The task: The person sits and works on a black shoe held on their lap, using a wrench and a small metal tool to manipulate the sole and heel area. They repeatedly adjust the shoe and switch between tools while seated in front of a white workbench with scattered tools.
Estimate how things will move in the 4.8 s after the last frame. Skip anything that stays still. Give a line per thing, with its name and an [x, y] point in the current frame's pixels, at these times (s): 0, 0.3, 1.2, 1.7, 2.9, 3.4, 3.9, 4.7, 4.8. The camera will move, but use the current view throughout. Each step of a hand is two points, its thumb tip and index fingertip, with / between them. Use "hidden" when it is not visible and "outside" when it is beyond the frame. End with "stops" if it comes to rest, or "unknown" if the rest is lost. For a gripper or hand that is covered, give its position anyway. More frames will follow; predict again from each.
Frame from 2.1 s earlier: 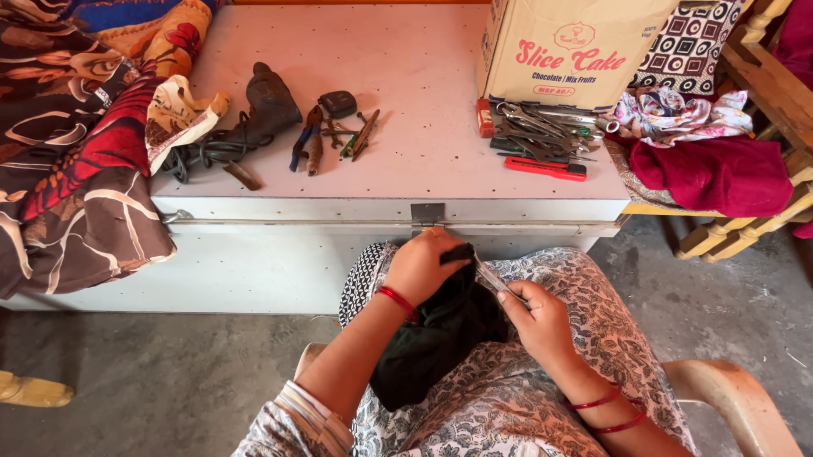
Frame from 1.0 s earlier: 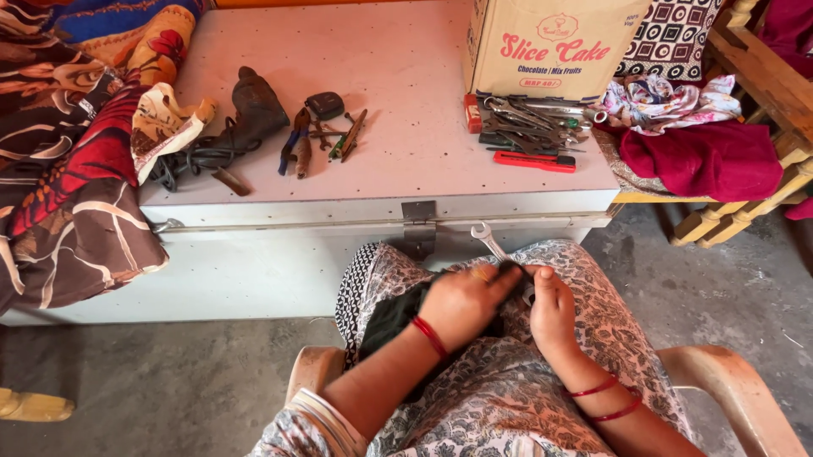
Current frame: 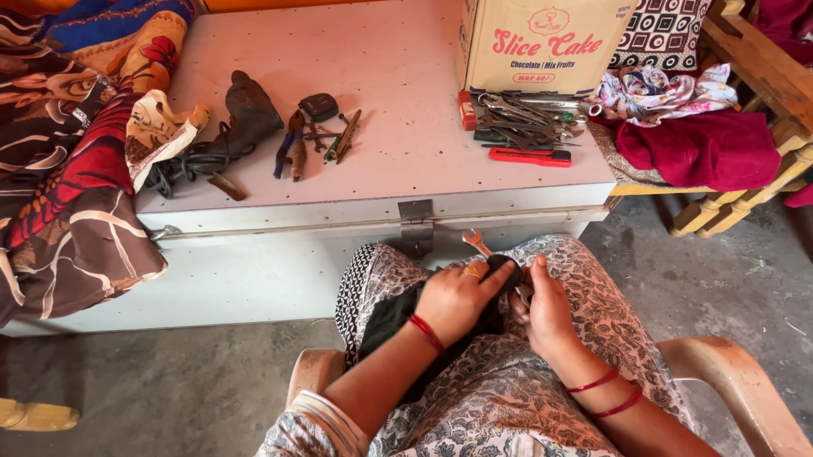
black cloth: [396, 325] [446, 339] [442, 339] [443, 339] [437, 335] [398, 321] [397, 323] [444, 340] [441, 340]
shiny silver wrench: [488, 251] [504, 275] [499, 278] [498, 280] [490, 276] [487, 251] [479, 251] [493, 281] [490, 279]
left hand: [480, 282]/[505, 257] [462, 272]/[487, 244] [460, 279]/[474, 245] [451, 273]/[471, 242] [452, 265]/[450, 244] [484, 298]/[513, 268] [474, 284]/[503, 257] [452, 269]/[467, 246] [448, 267]/[458, 244]
right hand: [543, 257]/[513, 284] [538, 257]/[508, 287] [494, 285]/[495, 290] [494, 285]/[496, 286] [495, 287]/[497, 289] [531, 258]/[514, 284] [534, 257]/[512, 284] [487, 288]/[491, 287] [486, 289]/[487, 283]

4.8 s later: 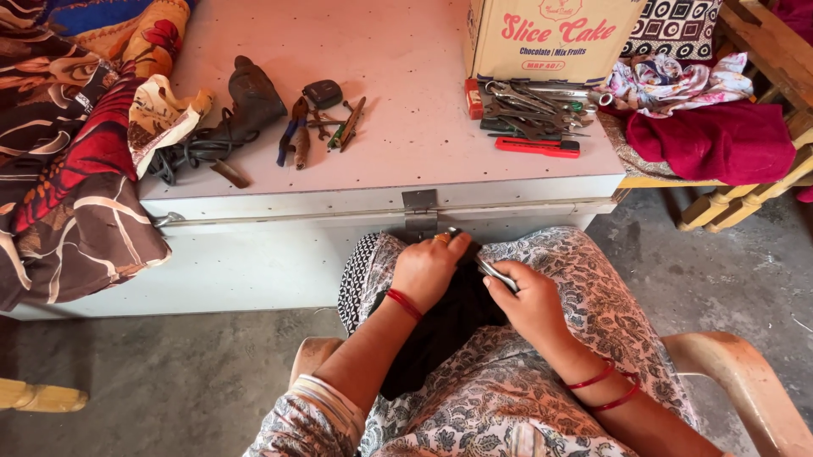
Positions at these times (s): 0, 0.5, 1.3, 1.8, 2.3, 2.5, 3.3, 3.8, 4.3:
black cloth: [442, 330] [438, 340] [426, 306] [411, 275] [387, 264] [372, 261] [429, 256] stops
shiny silver wrench: [493, 270] [489, 260] [514, 205] [483, 110] [468, 103] [494, 103] stops
green screwdriver and thin metal tools bunch: [347, 126] [347, 126] [347, 126] [347, 126] [347, 126] [347, 126] [332, 95] [355, 124] [375, 139]
left hand: [450, 258]/[461, 235] [477, 273]/[483, 253] [419, 239]/[418, 213] [386, 240]/[380, 220] [360, 238]/[360, 221] [344, 230]/[352, 218] [414, 240]/[421, 241] stops
right hand: [488, 281]/[490, 274] [498, 273]/[499, 253] [547, 217]/[546, 203] [504, 127]/[503, 113] [488, 120]/[482, 107] [485, 128]/[483, 111] [314, 145]/[308, 117] [338, 140]/[345, 121] [328, 129]/[327, 115]

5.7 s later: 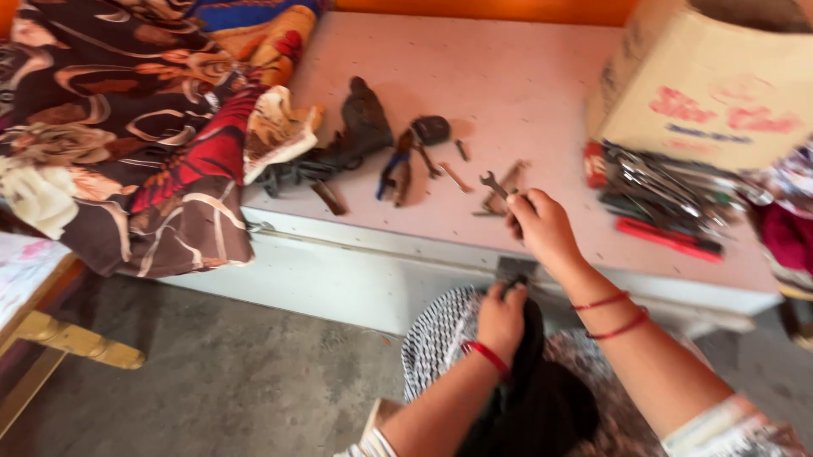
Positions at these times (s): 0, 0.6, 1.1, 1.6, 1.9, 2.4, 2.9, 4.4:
black cloth: [544, 387] [512, 415] [545, 442] [561, 451] outside outside [531, 440] [490, 429]
dark rusty wrench: [499, 190] [594, 328] [625, 369] [641, 389] [651, 400] [635, 395] [628, 404] [634, 384]
left hand: [520, 286]/[514, 283] [535, 318]/[531, 299] [564, 338]/[598, 315] [578, 356]/[617, 329] [586, 375]/[632, 352] [568, 355]/[603, 330] [594, 366]/[578, 350] [607, 405]/[646, 388]
right hand: [514, 202]/[513, 211] [594, 337]/[578, 322] [615, 365]/[597, 350] [626, 377]/[608, 362] [630, 383]/[610, 368] [629, 393]/[612, 375] [627, 396]/[611, 384] [635, 390]/[620, 384]

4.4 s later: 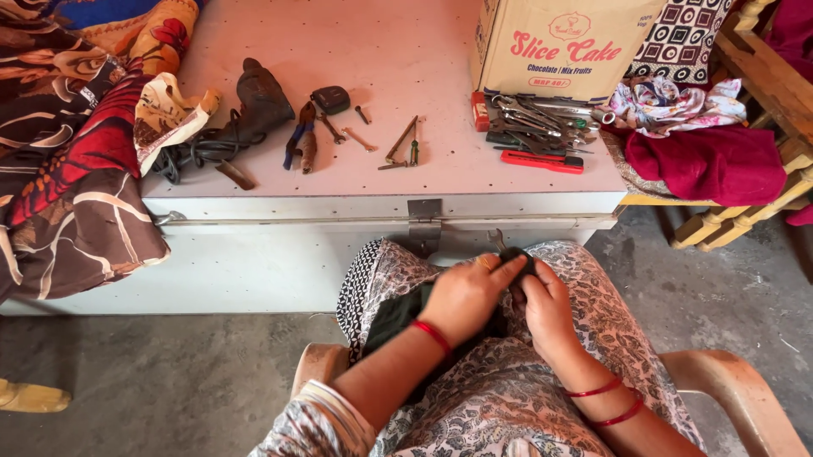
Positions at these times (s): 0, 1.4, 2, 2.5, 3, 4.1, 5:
black cloth: [404, 325] [450, 341] [448, 335] [445, 329] [446, 324] [455, 338] [438, 339]
dark rusty wrench: [503, 249] [504, 251] [500, 254] [502, 254] [500, 254] [508, 253] [498, 268]
left hand: [495, 281]/[519, 256] [479, 271]/[506, 247] [460, 248]/[479, 224] [449, 243]/[460, 218] [446, 243]/[460, 215] [464, 253]/[482, 232] [480, 262]/[485, 265]
right hand: [521, 271]/[511, 271] [519, 276]/[508, 274] [521, 276]/[507, 268] [522, 276]/[508, 268] [515, 276]/[503, 267] [520, 272]/[521, 258] [516, 266]/[516, 254]

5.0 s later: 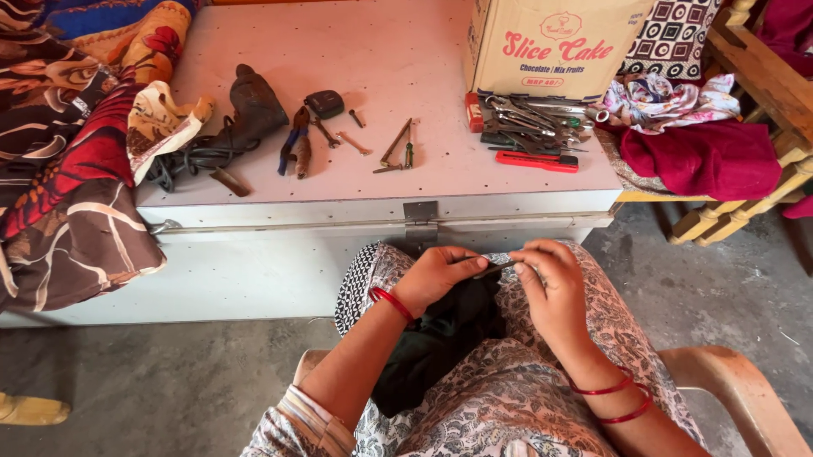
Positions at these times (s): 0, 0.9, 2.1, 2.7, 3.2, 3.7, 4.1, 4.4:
black cloth: [438, 340] [453, 333] [445, 345] [405, 334] [448, 346] [445, 341] [441, 329] [442, 329]
dark rusty wrench: [497, 267] [521, 243] [505, 243] [488, 240] [493, 251] [497, 266] [494, 250] [489, 248]
left hand: [479, 261]/[483, 264] [484, 252]/[480, 235] [491, 270]/[501, 243] [491, 279]/[509, 255] [484, 271]/[499, 251] [477, 265]/[489, 244] [438, 236]/[446, 222] [459, 235]/[462, 226]
right hand: [514, 264]/[514, 253] [545, 253]/[517, 253] [521, 274]/[510, 248] [510, 276]/[509, 240] [512, 277]/[513, 240] [503, 282]/[498, 256] [516, 274]/[514, 245] [514, 271]/[507, 248]

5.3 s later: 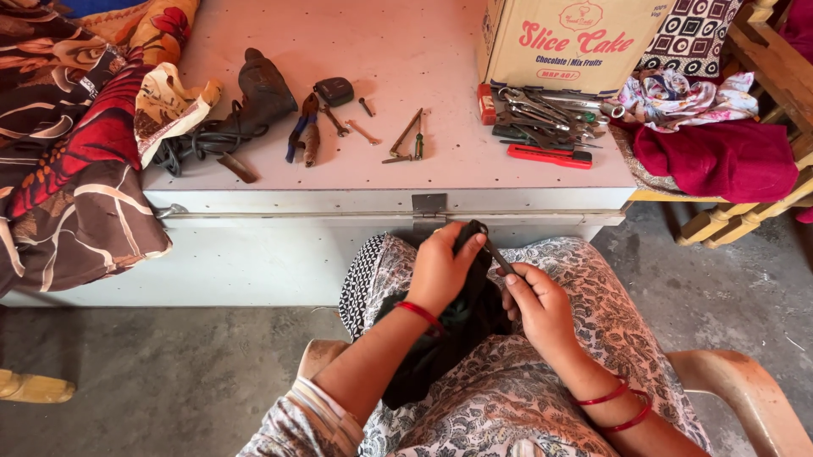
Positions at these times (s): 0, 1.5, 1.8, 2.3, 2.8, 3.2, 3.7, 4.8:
black cloth: [451, 330] [456, 339] [409, 322] [447, 327] [450, 327] [454, 328] stops
dark rusty wrench: [499, 259] [509, 253] [501, 243] [481, 259] [483, 263] [505, 247] [505, 260] [508, 258]
left hand: [482, 238]/[474, 232] [481, 267]/[508, 239] [492, 277]/[518, 249] [459, 231]/[466, 232] [470, 235]/[473, 233] [467, 237]/[469, 220] [465, 254]/[488, 227] [464, 257]/[491, 229]
right hand: [510, 278]/[499, 276] [529, 270]/[506, 261] [524, 269]/[505, 263] [505, 287]/[496, 257] [507, 280]/[495, 280] [524, 277]/[511, 266] stops

